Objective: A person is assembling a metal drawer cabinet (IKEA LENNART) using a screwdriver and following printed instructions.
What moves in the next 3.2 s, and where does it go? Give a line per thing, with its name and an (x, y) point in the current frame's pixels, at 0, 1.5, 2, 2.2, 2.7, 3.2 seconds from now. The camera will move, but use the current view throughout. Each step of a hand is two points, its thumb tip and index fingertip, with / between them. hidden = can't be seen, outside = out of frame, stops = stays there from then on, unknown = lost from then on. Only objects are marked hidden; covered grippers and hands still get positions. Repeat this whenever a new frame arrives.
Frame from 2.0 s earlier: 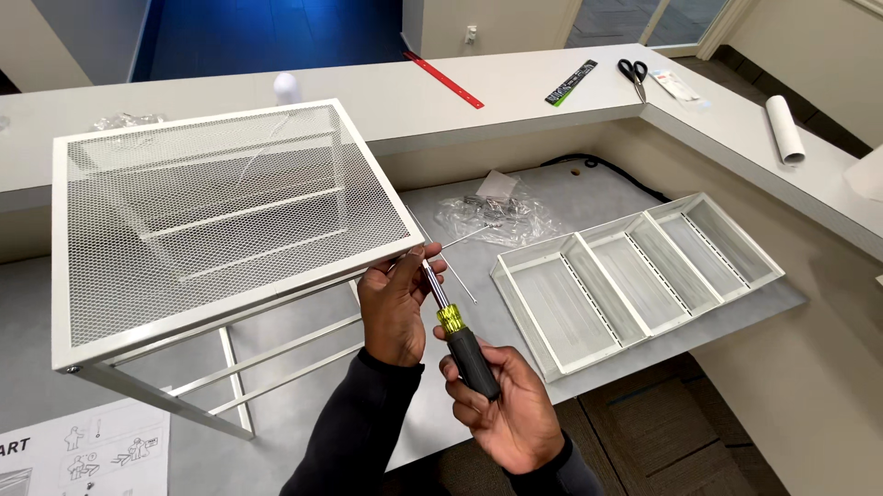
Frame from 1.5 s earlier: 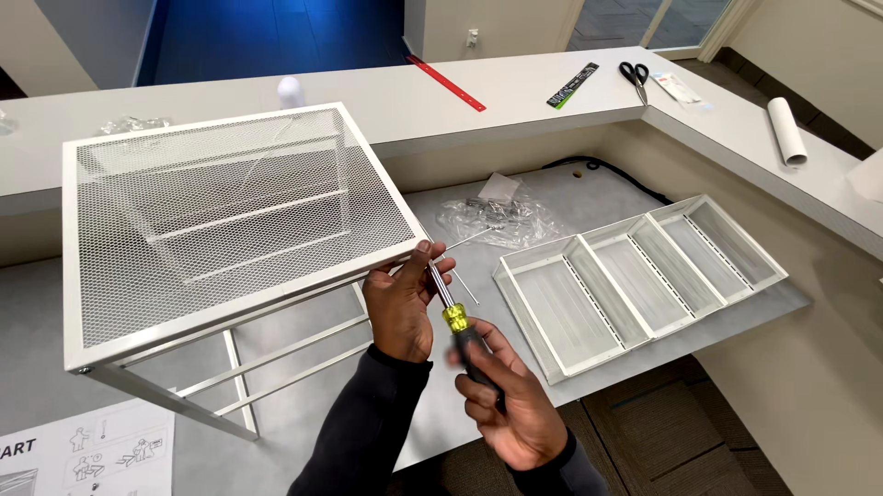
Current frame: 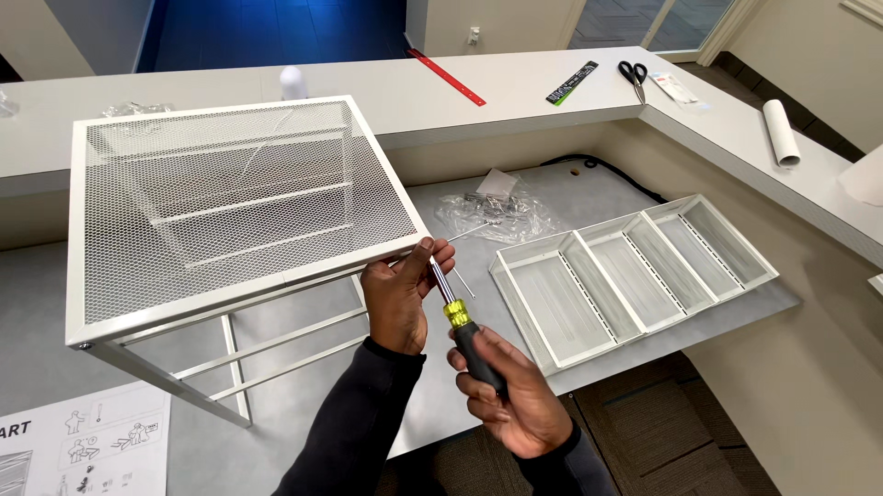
black and yellow-green screwdriver: (461, 327) (467, 331) (468, 335) (465, 336) (464, 341) (421, 440)
white metal cabinet frame with mesh top: (237, 245) (239, 247) (239, 247) (237, 250) (241, 247) (262, 240)
left hand: (428, 240)/(430, 242) (431, 243)/(437, 245) (433, 249)/(439, 249) (434, 246)/(439, 246) (435, 252)/(443, 252) (362, 399)/(373, 402)
right hand: (476, 342)/(457, 336) (485, 348)/(460, 338) (489, 334)/(439, 338) (482, 337)/(447, 339) (483, 341)/(441, 344) (415, 453)/(425, 459)

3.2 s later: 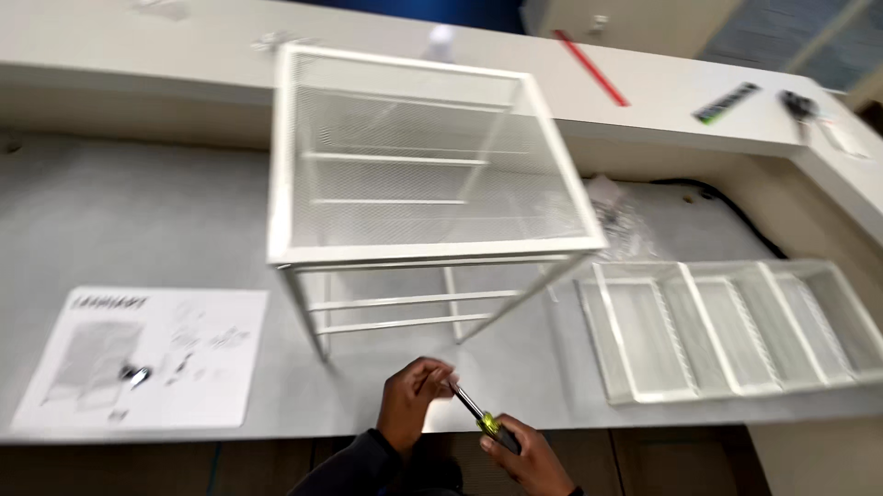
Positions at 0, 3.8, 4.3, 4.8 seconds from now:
black and yellow-green screwdriver: (488, 424) hidden (348, 393) (301, 361)
small metal screw: (286, 265) (286, 265) (286, 265) (253, 239)
left hand: (442, 369)/(449, 375) (317, 296)/(343, 277) (309, 307)/(328, 262) (308, 456)/(298, 441)

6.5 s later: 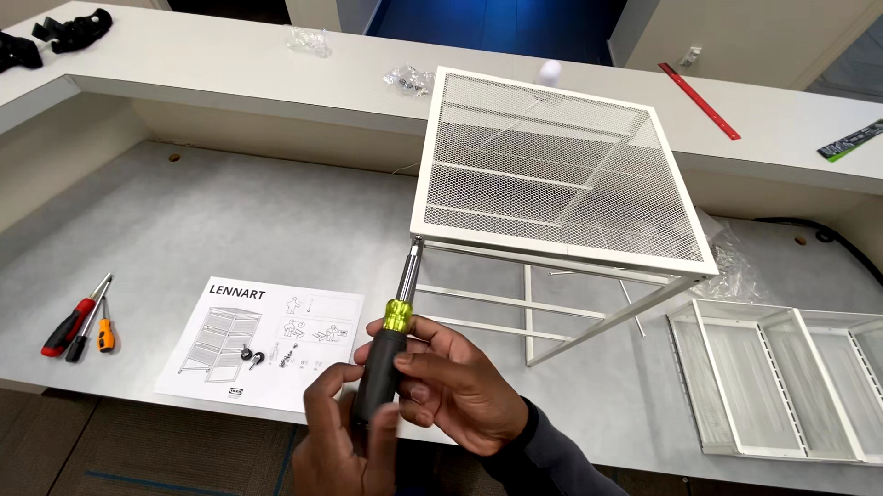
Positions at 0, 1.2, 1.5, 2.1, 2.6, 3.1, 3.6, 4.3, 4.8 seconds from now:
black and yellow-green screwdriver: (393, 333) (390, 332) (393, 329) (389, 320) (400, 323) (404, 321) (419, 330) stops
white metal cabinet frame with mesh top: (545, 204) (545, 204) (545, 204) (545, 204) (545, 204) (543, 185) (556, 181) (559, 190) (560, 190)
small metal screw: (417, 241) (412, 236) (410, 232) (404, 225) (410, 224) (410, 221) (428, 226) hidden hidden
left hand: (388, 403)/(362, 372) (374, 396)/(364, 366) (385, 397)/(369, 368) (342, 293)/(347, 282) (394, 224)/(412, 206) (400, 218)/(428, 195) (416, 222)/(436, 219) (429, 224)/(442, 212) (424, 222)/(442, 214)
right hand: (396, 357)/(373, 329) (388, 351)/(368, 324) (387, 347)/(371, 327) (392, 363)/(369, 325) (402, 362)/(381, 325) (412, 353)/(392, 323) (426, 364)/(413, 334) (435, 357)/(408, 327) (435, 360)/(405, 330)

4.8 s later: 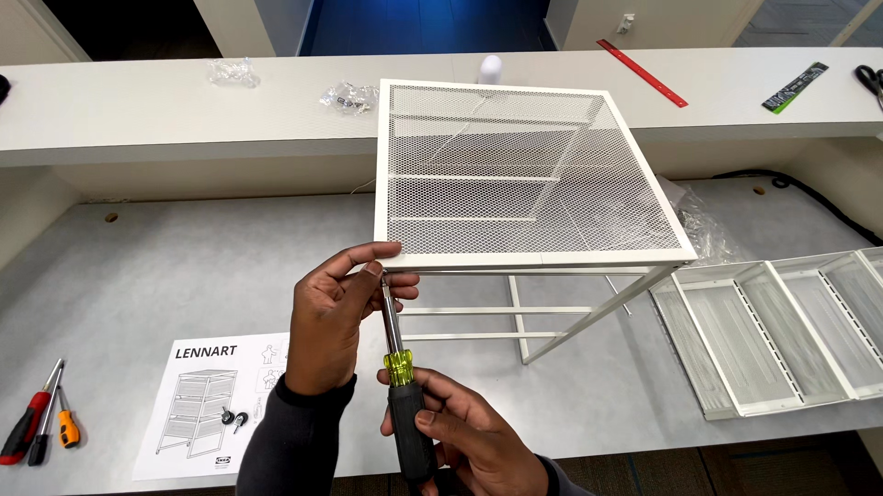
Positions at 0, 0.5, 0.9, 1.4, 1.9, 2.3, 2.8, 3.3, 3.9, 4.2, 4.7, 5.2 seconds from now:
black and yellow-green screwdriver: (402, 379) (404, 379) (402, 379) (400, 373) (400, 372) (400, 374) (395, 371) (404, 355) (396, 348) (382, 344) (385, 341) (387, 339)
white metal cabinet frame with mesh top: (515, 208) (514, 207) (515, 206) (514, 205) (516, 204) (516, 203) (517, 201) (516, 196) (514, 196) (511, 195) (506, 198) (496, 194)
left hand: (378, 262)/(398, 248) (382, 263)/(397, 249) (385, 265)/(396, 248) (385, 262)/(397, 246) (388, 260)/(396, 244) (386, 261)/(395, 248) (385, 262)/(394, 248) (378, 256)/(389, 244) (372, 244)/(381, 241) (366, 241)/(375, 241) (368, 240)/(371, 241) (358, 234)/(362, 238)
right hand: (416, 410)/(381, 377) (422, 409)/(382, 376) (417, 411)/(382, 375) (401, 415)/(383, 403) (418, 395)/(374, 397) (413, 401)/(385, 395) (409, 391)/(388, 377) (402, 386)/(383, 369) (411, 351)/(371, 351) (388, 366)/(364, 348) (393, 344)/(361, 349) (407, 344)/(355, 349)

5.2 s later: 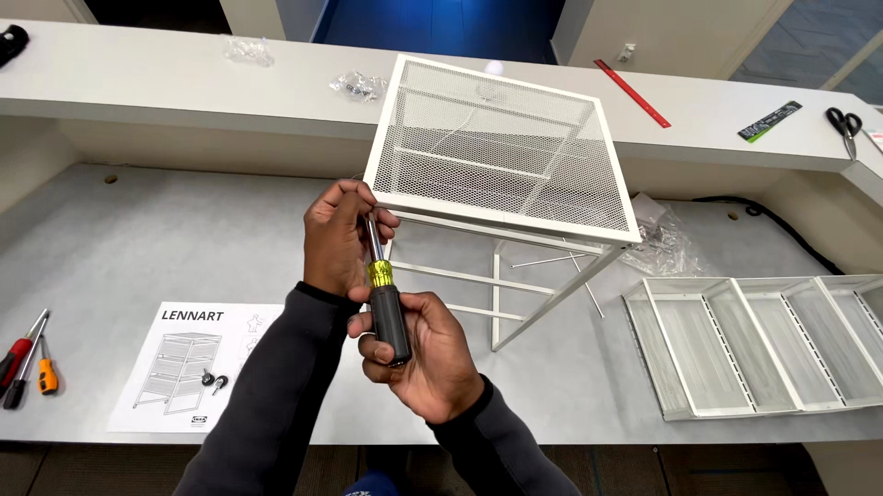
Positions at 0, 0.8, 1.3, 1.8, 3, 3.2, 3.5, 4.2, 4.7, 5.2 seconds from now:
black and yellow-green screwdriver: (384, 289) (370, 276) (376, 276) (377, 278) (371, 362) (376, 392) (381, 380) (414, 379) (427, 397) (454, 350)
left hand: (365, 198)/(369, 201) (369, 192)/(388, 176) (375, 184)/(389, 177) (377, 181)/(391, 179) (322, 266)/(331, 269) (284, 341)/(292, 344) (252, 399)/(261, 398) (319, 320)/(319, 309) (397, 94)/(426, 104) (439, 51)/(438, 72)
right hand: (401, 296)/(354, 296) (384, 286)/(351, 280) (375, 285)/(368, 286) (387, 288)/(357, 282) (378, 373)/(364, 366) (384, 400)/(372, 397) (388, 391)/(372, 388) (419, 392)/(403, 383) (427, 406)/(416, 397) (442, 336)/(438, 339)

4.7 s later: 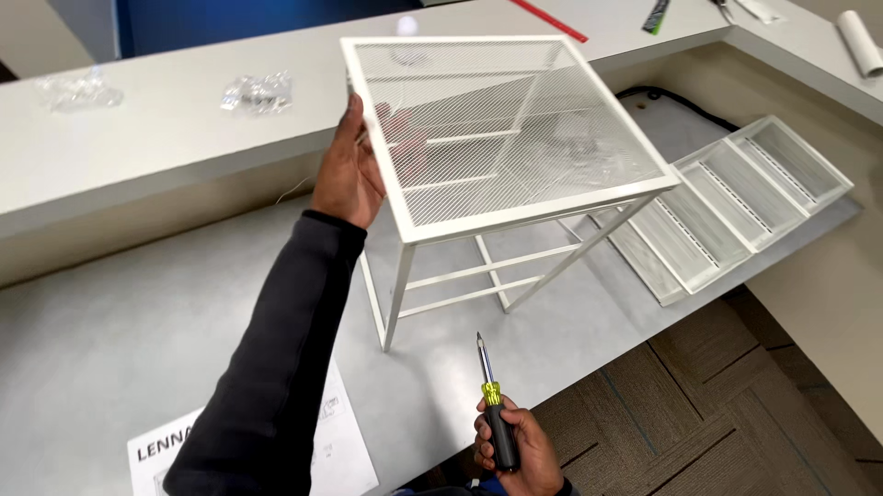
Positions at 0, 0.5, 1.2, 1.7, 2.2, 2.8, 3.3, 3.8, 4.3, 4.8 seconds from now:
black and yellow-green screwdriver: (494, 401) (520, 353) (618, 270) (726, 195) (765, 189) (660, 324) (646, 348) (638, 370) (680, 405) (687, 386)
white metal cabinet frame with mesh top: (490, 168) (475, 174) (504, 188) (568, 201) (540, 196) (521, 151) (508, 183) (528, 220) stops
left hand: (357, 104)/(380, 102) (364, 30)/(369, 56) (418, 64)/(413, 99) (455, 160)/(477, 156) (539, 228)/(514, 174) (579, 197)/(516, 157) (596, 221)/(531, 177) (608, 267)/(588, 244) (657, 309)/(661, 293) (668, 299)/(663, 285)
right hand: (499, 409)/(483, 406) (503, 346)/(497, 349) (622, 250)/(592, 258) (738, 204)/(709, 193) (763, 169)/(739, 166) (653, 305)/(623, 306) (655, 343)/(628, 344) (645, 368)/(616, 358) (690, 390)/(650, 399) (699, 369)/(660, 382)

